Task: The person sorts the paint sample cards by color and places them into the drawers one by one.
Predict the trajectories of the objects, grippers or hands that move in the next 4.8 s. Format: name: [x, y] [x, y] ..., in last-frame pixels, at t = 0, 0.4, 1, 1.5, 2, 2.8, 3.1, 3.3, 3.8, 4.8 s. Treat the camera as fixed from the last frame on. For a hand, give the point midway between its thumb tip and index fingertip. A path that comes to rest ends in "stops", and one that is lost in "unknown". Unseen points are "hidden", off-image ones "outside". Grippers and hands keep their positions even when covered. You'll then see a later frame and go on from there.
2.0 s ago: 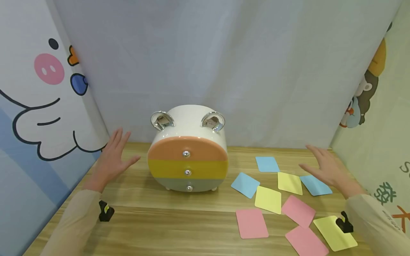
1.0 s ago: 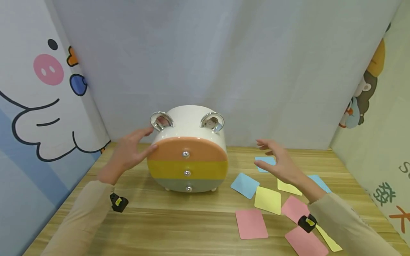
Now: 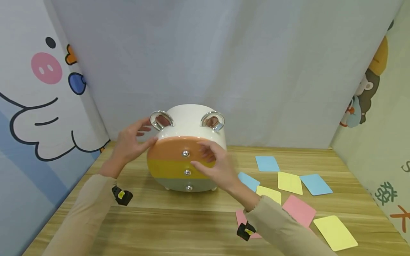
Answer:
orange drawer: [186, 149] [186, 149] [185, 148] [185, 148] [185, 148] [183, 158] [183, 162] [183, 165] [183, 171] [184, 173]
right hand: [193, 152] [184, 153] [182, 152] [183, 153] [183, 153] [182, 162] [181, 168] [181, 172] [181, 181] [180, 184]

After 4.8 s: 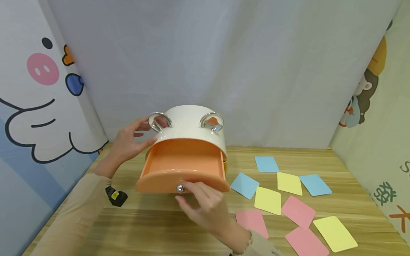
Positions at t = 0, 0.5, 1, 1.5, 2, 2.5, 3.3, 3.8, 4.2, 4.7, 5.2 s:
yellow paint sample card: [268, 201] [268, 201] [268, 201] [268, 201] [267, 200] [268, 200] [268, 180] [257, 167] [245, 156] [219, 151] [187, 152]
right hand: [179, 186] [208, 173] [249, 175] [262, 190] [262, 195] [263, 196] [264, 178] [255, 166] [245, 156] [220, 152] [191, 153]

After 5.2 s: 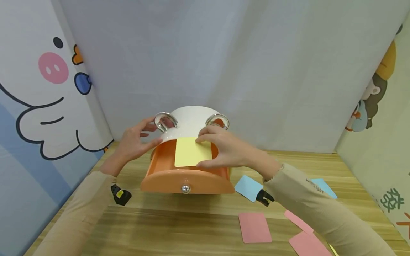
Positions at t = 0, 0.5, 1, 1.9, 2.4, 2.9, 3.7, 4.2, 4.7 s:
yellow paint sample card: [193, 152] [176, 153] [175, 165] stops
blue paint sample card: [324, 187] [324, 187] [324, 187] [324, 187] [324, 187] [324, 187] [324, 187] [324, 187] [325, 196]
right hand: [196, 153] [180, 153] [179, 152] [220, 153] [263, 162] [282, 176] [284, 183] [282, 184] [286, 181]

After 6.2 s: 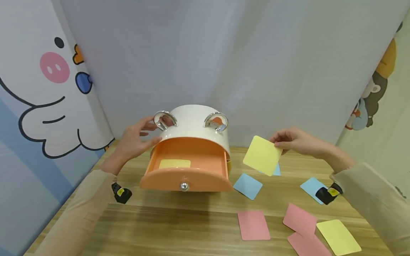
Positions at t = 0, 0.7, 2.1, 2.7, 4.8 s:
yellow paint sample card: [263, 156] [225, 148] [208, 167] stops
yellow paint sample card: [338, 237] [338, 237] [338, 237] [338, 237] [336, 226]
right hand: [265, 145] [231, 136] [225, 149] [280, 163] [326, 217]

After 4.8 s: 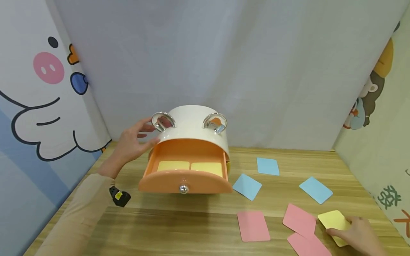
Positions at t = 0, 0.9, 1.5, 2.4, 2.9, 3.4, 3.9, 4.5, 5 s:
yellow paint sample card: [336, 226] [284, 164] [232, 151] [188, 153] [189, 164] stops
right hand: [325, 217] [274, 164] [228, 154] [187, 153] [187, 151] [192, 157] [191, 184] [182, 189] [184, 179]

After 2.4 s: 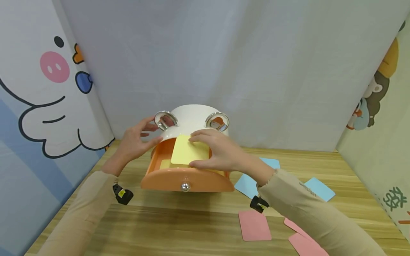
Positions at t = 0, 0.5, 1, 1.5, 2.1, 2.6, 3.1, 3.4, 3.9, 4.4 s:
orange drawer: [187, 175] [187, 175] [187, 175] [187, 175] [187, 175] [188, 168] [188, 158] [189, 153] [190, 149] [190, 149]
yellow paint sample card: [190, 151] [191, 162] [191, 162] [191, 162] [191, 162] [191, 162] hidden hidden hidden hidden
right hand: [189, 152] [189, 150] [194, 156] [193, 182] [184, 187] [186, 177] [187, 164] [188, 159] [188, 154] [189, 155]

